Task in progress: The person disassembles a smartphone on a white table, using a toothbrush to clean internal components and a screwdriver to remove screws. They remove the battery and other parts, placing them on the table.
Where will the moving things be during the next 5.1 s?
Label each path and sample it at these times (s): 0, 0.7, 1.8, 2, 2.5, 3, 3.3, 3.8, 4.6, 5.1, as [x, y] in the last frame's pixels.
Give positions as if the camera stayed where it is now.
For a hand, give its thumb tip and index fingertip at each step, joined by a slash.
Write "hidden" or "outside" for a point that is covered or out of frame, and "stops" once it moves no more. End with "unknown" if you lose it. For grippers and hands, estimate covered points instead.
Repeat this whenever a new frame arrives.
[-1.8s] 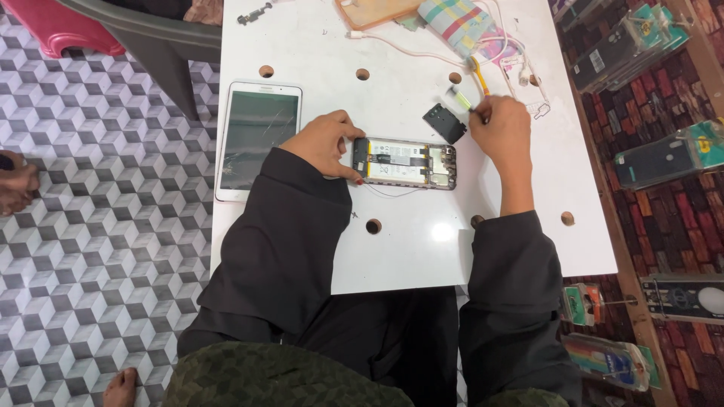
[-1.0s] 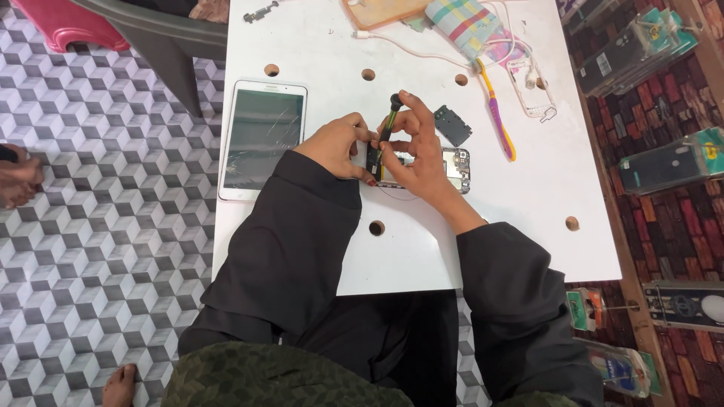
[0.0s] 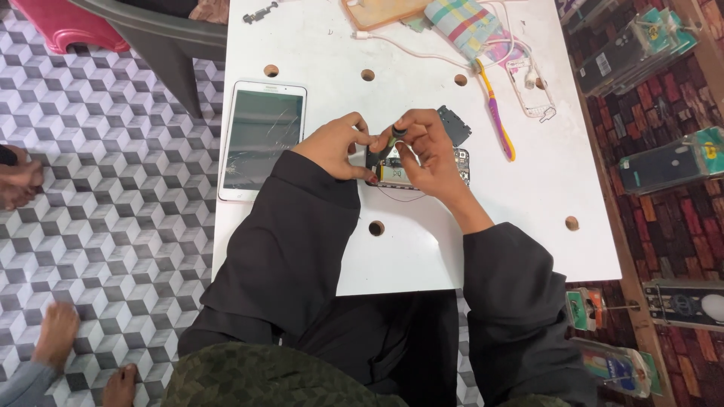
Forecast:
green and black screwdriver: [387, 146] [394, 135] [422, 124] [411, 132] [416, 143] [424, 124] [417, 134] [413, 134] [407, 134] [432, 127]
small black speaker module: [372, 159] [371, 156] [382, 130] [389, 129] [385, 124] [383, 126] [383, 127] [382, 127] [378, 163] [378, 163]
small charging circuit board: hidden hidden [381, 124] [385, 122] [389, 110] [385, 117] [386, 112] [383, 119] [380, 119] [394, 124]
left hand: [372, 185]/[377, 150] [371, 170]/[369, 162] [376, 130]/[377, 127] [383, 126]/[390, 128] [379, 119]/[384, 121] [379, 121]/[383, 123] [378, 115]/[389, 113] [379, 119]/[388, 113] [379, 119]/[389, 112] [392, 126]/[397, 121]
right hand: [395, 153]/[400, 124] [397, 134]/[414, 117] [400, 130]/[403, 101] [386, 143]/[389, 111] [381, 146]/[386, 140] [406, 115]/[389, 109] [403, 133]/[379, 138] [405, 120]/[386, 121] [407, 118]/[383, 123] [401, 130]/[405, 126]

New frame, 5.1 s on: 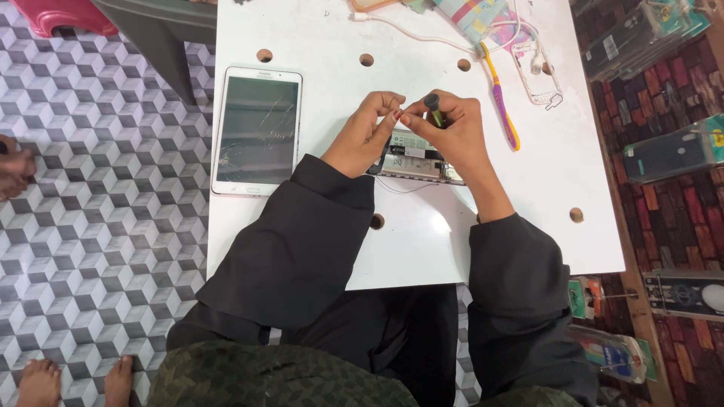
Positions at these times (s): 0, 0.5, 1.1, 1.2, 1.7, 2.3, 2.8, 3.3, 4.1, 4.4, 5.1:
green and black screwdriver: [437, 116] [489, 97] [462, 114] [464, 111] [454, 107] [410, 134] [405, 133] [400, 151] [394, 161] [395, 168] [390, 163]
small black speaker module: [380, 158] [380, 158] [380, 150] [380, 150] [345, 119] stops
left hand: [395, 115]/[399, 110] [383, 119]/[389, 116] [373, 181]/[385, 130] [375, 181]/[383, 132] [355, 151]/[335, 113] [370, 171]/[369, 161] [368, 171]/[368, 161] [365, 168]/[368, 158] [360, 130]/[369, 125] stops
right hand: [404, 120]/[409, 115] [476, 98]/[477, 95] [447, 124]/[449, 112] [449, 114]/[452, 106] [439, 99]/[438, 104] [412, 117]/[404, 131] [408, 116]/[401, 129] [381, 186]/[404, 170] [384, 195]/[396, 180] [391, 198]/[396, 189] [384, 192]/[389, 182]

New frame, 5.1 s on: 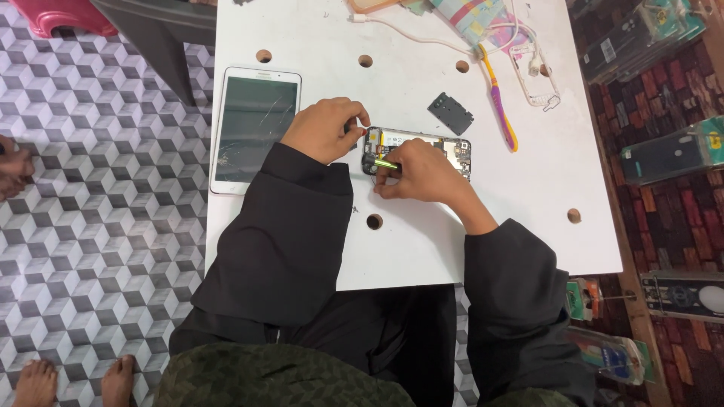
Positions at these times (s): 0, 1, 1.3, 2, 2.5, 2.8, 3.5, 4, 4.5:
green and black screwdriver: [388, 165] [414, 133] [456, 103] [476, 96] [471, 91] [455, 91] [436, 138] [459, 123] [461, 137]
left hand: [361, 133]/[363, 127] [362, 131]/[363, 126] [372, 178]/[380, 138] [340, 142]/[347, 106] [365, 159]/[368, 128] [398, 162]/[398, 135] [396, 153]/[398, 145] [383, 148]/[384, 134] [377, 142]/[376, 136]
right hand: [382, 194]/[387, 184] [389, 156]/[390, 155] [424, 107]/[428, 113] [454, 100]/[459, 98] [455, 87]/[456, 91] [443, 98]/[438, 115] [425, 162]/[435, 154] [446, 142]/[445, 132] [456, 175]/[455, 156]

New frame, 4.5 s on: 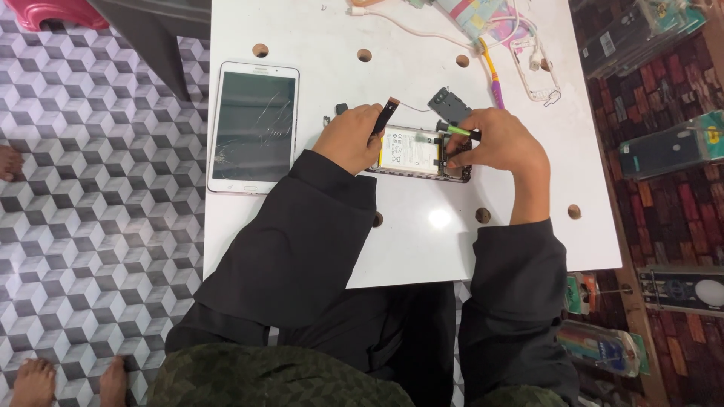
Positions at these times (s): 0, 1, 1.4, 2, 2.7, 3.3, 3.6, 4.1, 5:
green and black screwdriver: [460, 131] [447, 148] [443, 151] [441, 152] [460, 125] [505, 68] [492, 75] [474, 80] [473, 106]
white battery with yellow edges: [408, 151] [408, 151] [408, 151] [410, 157] [416, 148] [356, 60] [322, 69] [320, 81] [318, 82]
left hand: [375, 137]/[374, 131] [377, 139]/[375, 129] [377, 139]/[375, 127] [378, 134]/[377, 123] [415, 182]/[409, 123] [369, 82]/[340, 43] [333, 90]/[297, 45] [345, 104]/[300, 45] [415, 186]/[405, 157]
right hand: [455, 170]/[454, 150] [451, 173]/[454, 161] [448, 174]/[456, 166] [447, 184]/[445, 168] [450, 160]/[451, 144] [495, 66]/[478, 73] [484, 66]/[471, 87] [459, 73]/[461, 68] [479, 74]/[478, 94]

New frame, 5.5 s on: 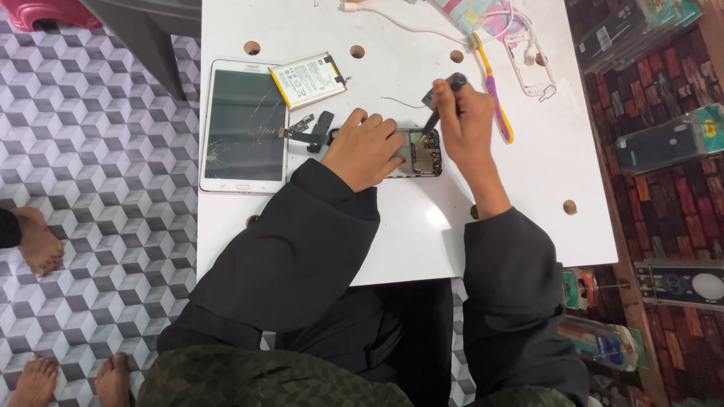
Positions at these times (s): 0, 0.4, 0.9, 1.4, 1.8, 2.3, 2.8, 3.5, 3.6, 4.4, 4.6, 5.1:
green and black screwdriver: [439, 111] [430, 120] [463, 97] [466, 95] [469, 94] [470, 96] [470, 101] [467, 103] [468, 100] [458, 108] [459, 103] [462, 103]
left hand: [402, 162]/[393, 146] [407, 179]/[406, 138] [408, 183]/[414, 140] [407, 183]/[414, 138] [406, 182]/[413, 132] [406, 186]/[414, 135] [405, 190]/[413, 135] [406, 188]/[417, 142] [405, 188]/[416, 146] [407, 187]/[413, 144] [408, 186]/[417, 140] [407, 191]/[415, 138]
right hand: [438, 82]/[438, 103] [420, 102]/[427, 111] [474, 61]/[468, 89] [480, 58]/[471, 90] [485, 59]/[472, 89] [487, 58]/[473, 90] [486, 60]/[473, 97] [481, 60]/[469, 95] [487, 59]/[472, 93] [467, 77]/[462, 93] [474, 64]/[464, 92] [481, 62]/[465, 99]

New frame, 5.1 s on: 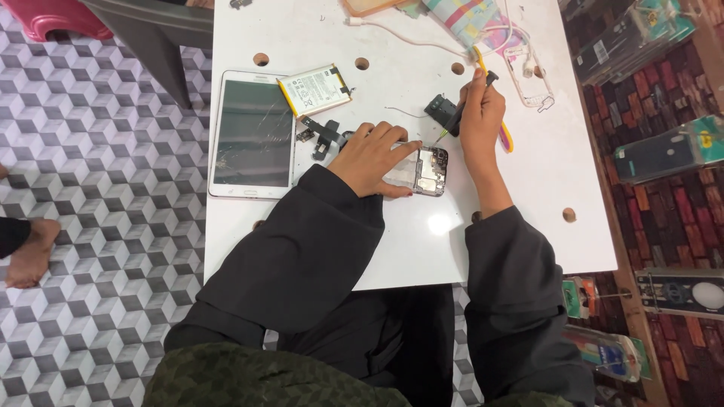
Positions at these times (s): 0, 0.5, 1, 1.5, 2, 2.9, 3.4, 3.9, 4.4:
green and black screwdriver: [463, 111] [466, 110] [455, 119] [454, 120] [459, 117] [481, 115] [480, 109] [477, 108] [470, 113]
phone motherboard: [432, 171] [432, 171] [432, 171] [432, 171] [432, 171] [428, 155] [305, 84] [310, 87] [310, 87]
left hand: [409, 196]/[417, 144] [408, 199]/[419, 150] [417, 202]/[418, 168] [421, 195]/[424, 156] [418, 196]/[426, 146] [415, 158]/[417, 147] [302, 63]/[295, 52] [290, 68]/[287, 56] [416, 191]/[420, 153]
right hand: [480, 72]/[465, 108] [486, 70]/[466, 105] [469, 75]/[456, 109] [460, 76]/[460, 112] [471, 73]/[467, 112] [513, 70]/[492, 100] [506, 70]/[486, 99] [505, 68]/[483, 100] [501, 68]/[477, 102]

